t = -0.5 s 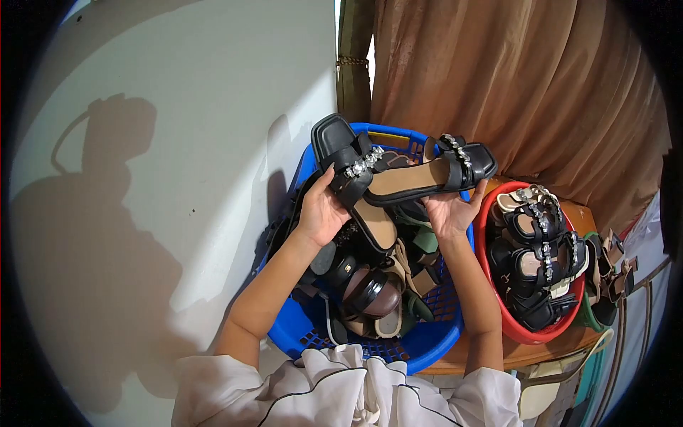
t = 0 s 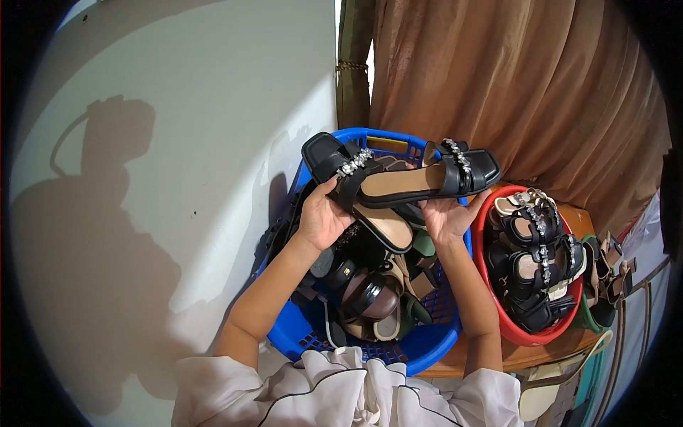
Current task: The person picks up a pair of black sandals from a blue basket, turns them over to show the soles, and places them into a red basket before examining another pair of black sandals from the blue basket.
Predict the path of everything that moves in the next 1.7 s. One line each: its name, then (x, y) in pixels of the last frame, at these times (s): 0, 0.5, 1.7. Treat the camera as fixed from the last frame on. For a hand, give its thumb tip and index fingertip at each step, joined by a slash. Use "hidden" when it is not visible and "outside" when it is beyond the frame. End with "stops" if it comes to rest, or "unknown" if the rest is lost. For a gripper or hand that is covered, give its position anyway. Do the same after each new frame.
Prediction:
black jeweled slide sandal: (431, 178) (434, 189) (432, 199)
left hand: (331, 176)/(356, 173) (326, 174)/(351, 169) (343, 190)/(348, 175)
right hand: (496, 191)/(447, 159) (496, 215)/(461, 159) (441, 203)/(451, 184)

